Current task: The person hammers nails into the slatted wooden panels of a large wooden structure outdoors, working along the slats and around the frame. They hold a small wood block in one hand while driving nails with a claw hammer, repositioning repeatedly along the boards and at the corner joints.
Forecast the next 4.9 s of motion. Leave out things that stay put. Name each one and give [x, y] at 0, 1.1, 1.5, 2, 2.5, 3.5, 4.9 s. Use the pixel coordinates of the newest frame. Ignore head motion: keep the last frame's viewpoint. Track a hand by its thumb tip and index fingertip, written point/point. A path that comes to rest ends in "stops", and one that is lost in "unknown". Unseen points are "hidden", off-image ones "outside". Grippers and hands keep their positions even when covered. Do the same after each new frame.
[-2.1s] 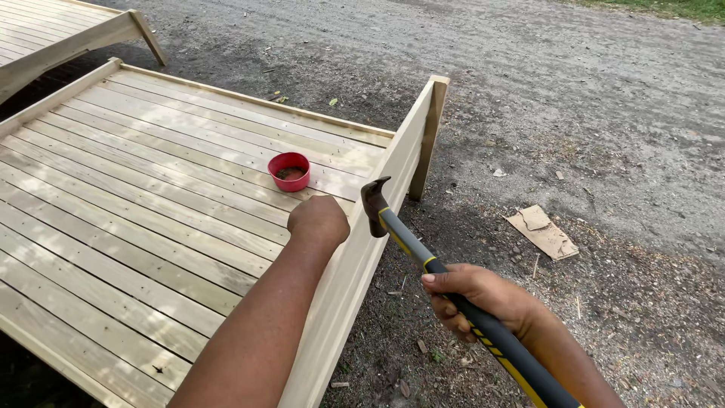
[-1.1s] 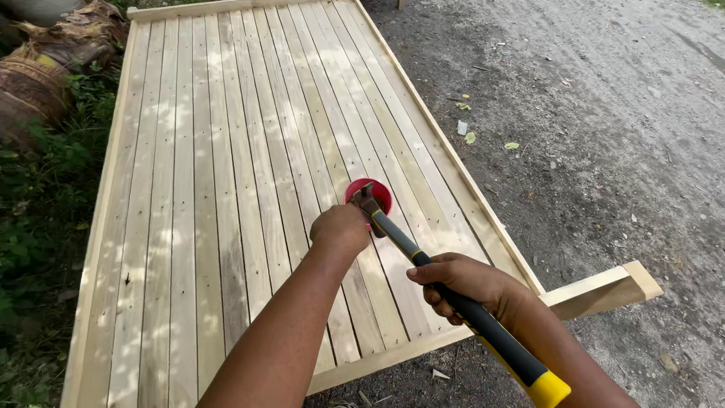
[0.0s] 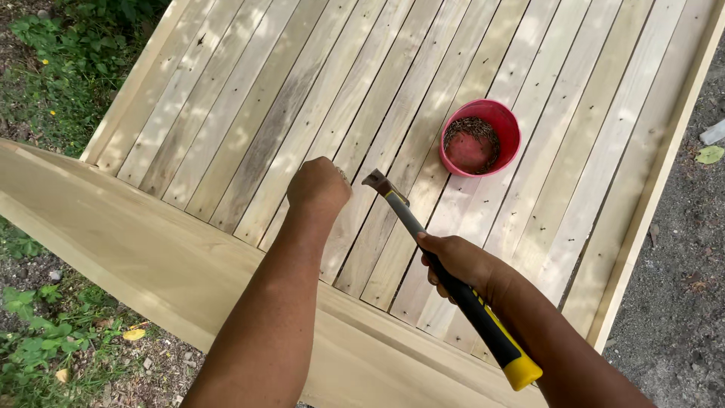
claw hammer with yellow and black handle: [425, 240] [343, 264] [338, 266] [326, 261] [343, 271] [356, 267] [353, 278]
small wedge-shaped wood block: [343, 177] [343, 162] [300, 201] [315, 203] [310, 193] [326, 197] [334, 195]
left hand: [339, 186]/[331, 186] [334, 135]/[323, 116] [287, 193]/[292, 170] [304, 198]/[300, 176] [303, 183]/[293, 160] [316, 191]/[314, 165] [323, 190]/[327, 163]
right hand: [422, 234]/[429, 265] [361, 276]/[357, 273] [358, 282]/[351, 270] [340, 270]/[341, 266] [344, 281]/[354, 277] [360, 275]/[360, 264] [355, 286]/[355, 266]

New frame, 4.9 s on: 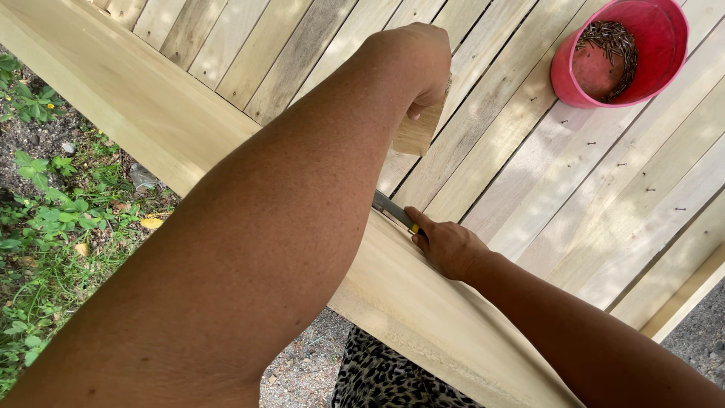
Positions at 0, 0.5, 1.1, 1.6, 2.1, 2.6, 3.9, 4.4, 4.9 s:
claw hammer with yellow and black handle: [412, 226] [414, 227] [391, 194] [447, 185] [451, 184] [415, 121] [447, 161] [489, 188] [513, 175]
small wedge-shaped wood block: [420, 125] [420, 120] [419, 115] [421, 102] [422, 88] [426, 29] [417, 41] [410, 69] [426, 69]
left hand: [411, 115]/[419, 79] [413, 108]/[420, 71] [411, 102]/[420, 68] [431, 69]/[427, 53] [419, 51]/[421, 21] [408, 5]/[405, 1] [402, 38]/[398, 6] [404, 60]/[393, 34] [429, 60]/[405, 38]
right hand: [415, 237]/[415, 212] [421, 231]/[416, 215] [386, 194]/[394, 212] [461, 201]/[459, 181] [457, 214]/[451, 185] [415, 122]/[399, 109] [456, 170]/[439, 148] [500, 203]/[501, 189] [508, 185]/[525, 181]

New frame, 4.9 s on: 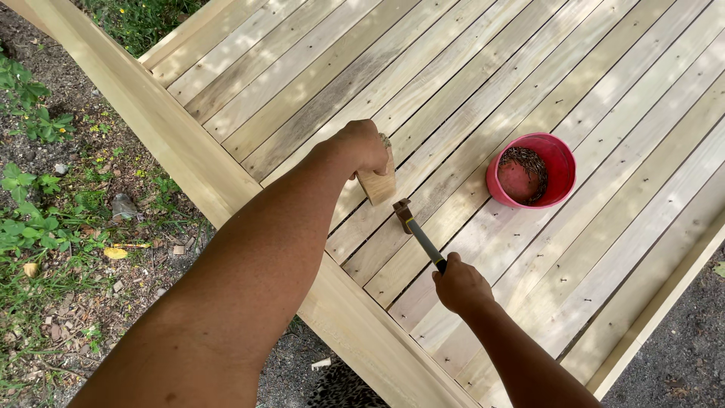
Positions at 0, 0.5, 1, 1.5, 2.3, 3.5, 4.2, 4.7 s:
claw hammer with yellow and black handle: [441, 264] [459, 257] [465, 246] [454, 244] [487, 227] [480, 209] [479, 197] [477, 198]
small wedge-shaped wood block: [379, 178] [389, 190] [410, 208] [416, 204] [426, 197] [429, 204] [382, 202] [402, 238]
left hand: [381, 173]/[368, 156] [390, 188]/[372, 176] [404, 208]/[395, 204] [405, 219]/[396, 210] [423, 208]/[418, 208] [424, 222]/[423, 219] [376, 219]/[371, 212] [431, 257]/[423, 248]
right hand: [435, 272]/[450, 271] [454, 264]/[465, 268] [478, 263]/[477, 253] [465, 265]/[467, 250] [488, 238]/[496, 231] [482, 221]/[492, 222] [480, 208]/[492, 211] [480, 209]/[492, 207]

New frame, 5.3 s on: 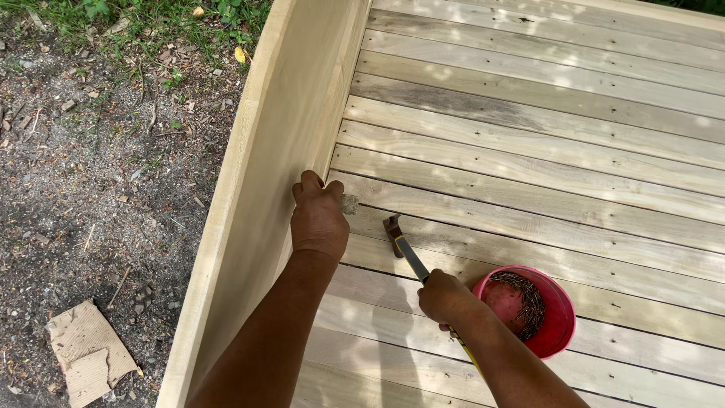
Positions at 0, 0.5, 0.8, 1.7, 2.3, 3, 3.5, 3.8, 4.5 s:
claw hammer with yellow and black handle: [426, 279] [428, 284] [440, 285] [461, 260] [458, 254] [468, 249] [450, 268] [461, 254] [398, 269]
small wedge-shaped wood block: [347, 204] [361, 204] [381, 203] [405, 183] [404, 181] [405, 183] [399, 191] stops
left hand: [328, 214]/[339, 198] [378, 206]/[359, 189] [398, 210]/[377, 191] [409, 191]/[395, 171] [410, 198]/[391, 163] [399, 209]/[387, 165] [399, 209]/[381, 161] [382, 235]/[367, 191] [345, 274]/[339, 238]
right hand: [418, 288]/[430, 296] [420, 293]/[433, 297] [428, 289]/[434, 301] [442, 271]/[464, 257] [443, 269]/[458, 260] [448, 264]/[469, 250] [443, 283]/[453, 272] [440, 273]/[457, 262] [387, 285]/[401, 277]

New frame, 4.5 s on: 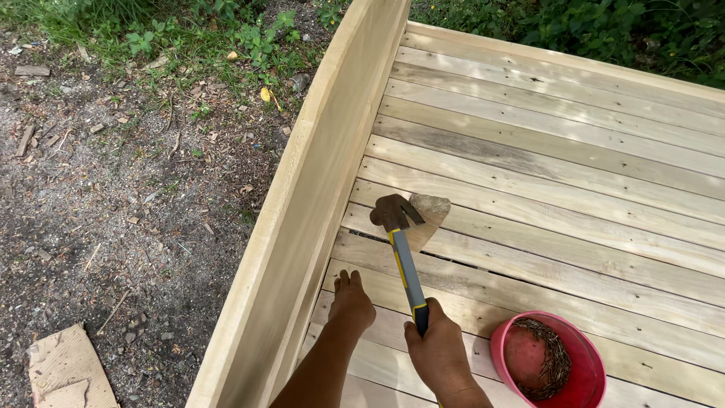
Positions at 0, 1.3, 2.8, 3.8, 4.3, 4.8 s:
claw hammer with yellow and black handle: [419, 307] [389, 262] [388, 274] [392, 266] [405, 293] [420, 351]
small wedge-shaped wood block: [424, 221] [424, 221] [424, 221] [424, 221] [424, 221] [409, 237]
left hand: [357, 311]/[353, 273] [362, 291]/[360, 263] [368, 288]/[362, 260] [362, 290]/[361, 262] [346, 284]/[353, 267] [468, 247]/[469, 226]
right hand: [408, 324]/[422, 316] [377, 269]/[389, 274] [379, 285]/[391, 289] [383, 277]/[394, 279] [395, 306]/[404, 311] [411, 363]/[419, 370]

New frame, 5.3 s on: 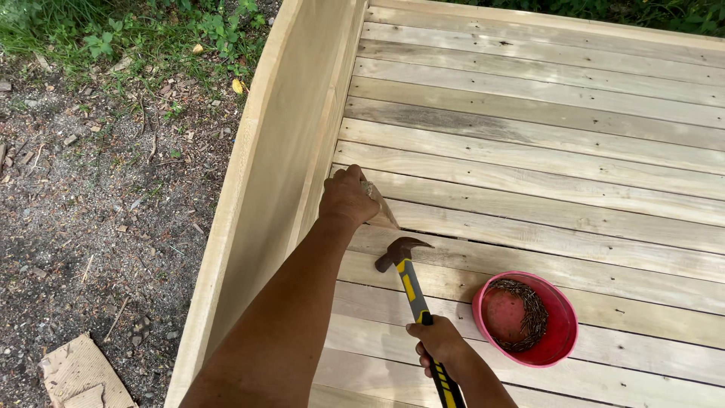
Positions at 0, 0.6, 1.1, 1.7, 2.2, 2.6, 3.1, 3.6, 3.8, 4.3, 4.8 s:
claw hammer with yellow and black handle: [424, 316] [432, 349] [425, 309] [440, 365] [418, 312] [418, 310] [418, 323] [453, 333] [454, 336] [440, 371] outside
small wedge-shaped wood block: [379, 207] [402, 221] [375, 195] [428, 230] [400, 224] [377, 205] [384, 236] [411, 258] [409, 267] [392, 327] outside
left hand: [376, 202]/[364, 181] [462, 226]/[453, 215] [377, 173]/[351, 162] [494, 240]/[491, 230] [420, 220]/[424, 214] [370, 202]/[390, 195] [367, 240]/[396, 241] [398, 270]/[419, 267] [394, 285]/[409, 263] [376, 358]/[386, 349] outside
right hand: [408, 327]/[417, 335] [410, 315]/[408, 327] [417, 308]/[418, 327] [409, 319]/[406, 327] [411, 305]/[410, 326] [410, 307]/[409, 328] [408, 318]/[409, 337] [438, 338]/[446, 349] [435, 349]/[449, 350] [423, 392]/[436, 389] outside

